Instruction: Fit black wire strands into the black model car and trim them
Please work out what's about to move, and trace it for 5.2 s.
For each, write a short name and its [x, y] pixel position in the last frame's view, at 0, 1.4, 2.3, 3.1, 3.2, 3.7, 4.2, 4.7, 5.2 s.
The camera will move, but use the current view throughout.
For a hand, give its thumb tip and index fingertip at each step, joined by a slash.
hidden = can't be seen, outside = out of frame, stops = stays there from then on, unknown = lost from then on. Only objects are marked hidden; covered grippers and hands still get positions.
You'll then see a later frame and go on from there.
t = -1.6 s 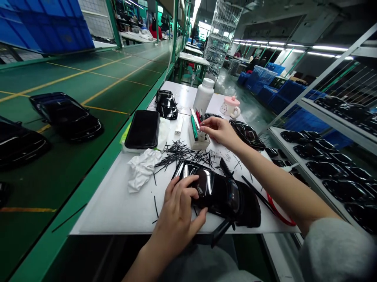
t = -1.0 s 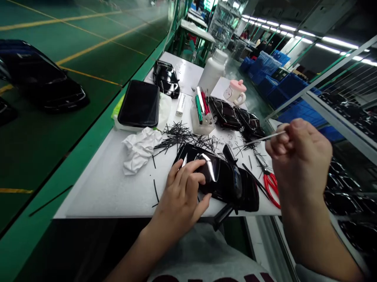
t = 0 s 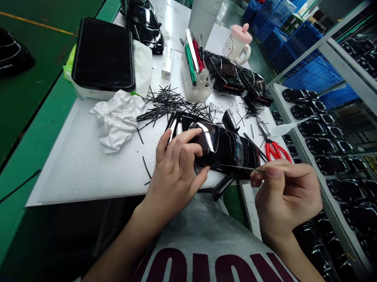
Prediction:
black model car with opening doors: [217, 146] [217, 146] [217, 146] [217, 146] [217, 146] [217, 146] [217, 146] [217, 146] [223, 151]
black tweezers: [255, 146] [255, 146] [263, 143] [272, 175] [272, 175] [276, 165] [276, 184] [328, 176] [256, 146]
left hand: [204, 163]/[201, 160] [200, 162]/[200, 162] [201, 162]/[200, 163] [203, 163]/[200, 161] [203, 163]/[200, 161] [203, 163]/[200, 161] [203, 164]/[201, 162] [202, 164]/[201, 162] [204, 188]/[201, 173]

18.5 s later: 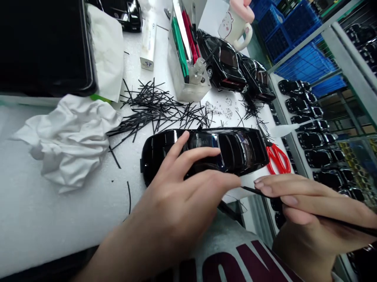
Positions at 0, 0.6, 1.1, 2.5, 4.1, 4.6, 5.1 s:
black tweezers: [300, 210] hidden [276, 148] [288, 162] hidden hidden hidden
thin black wire strand: hidden [250, 190] [244, 192] hidden hidden hidden [308, 186]
left hand: [204, 188]/[235, 190] [232, 171]/[244, 180] [220, 171]/[236, 179] [215, 165]/[229, 164] unknown
right hand: [277, 212]/[286, 203] [322, 219]/[333, 209] [251, 149]/[250, 149] [242, 108]/[243, 111] unknown

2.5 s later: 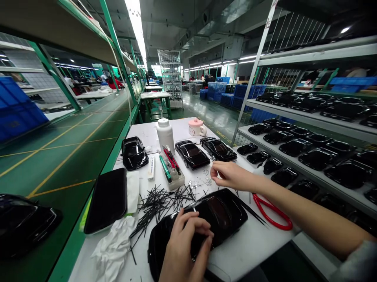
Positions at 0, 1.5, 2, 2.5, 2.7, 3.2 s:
thin black wire strand: hidden hidden hidden [241, 233] [242, 239] [249, 243]
right hand: [213, 178]/[215, 180] outside/[272, 38] unknown

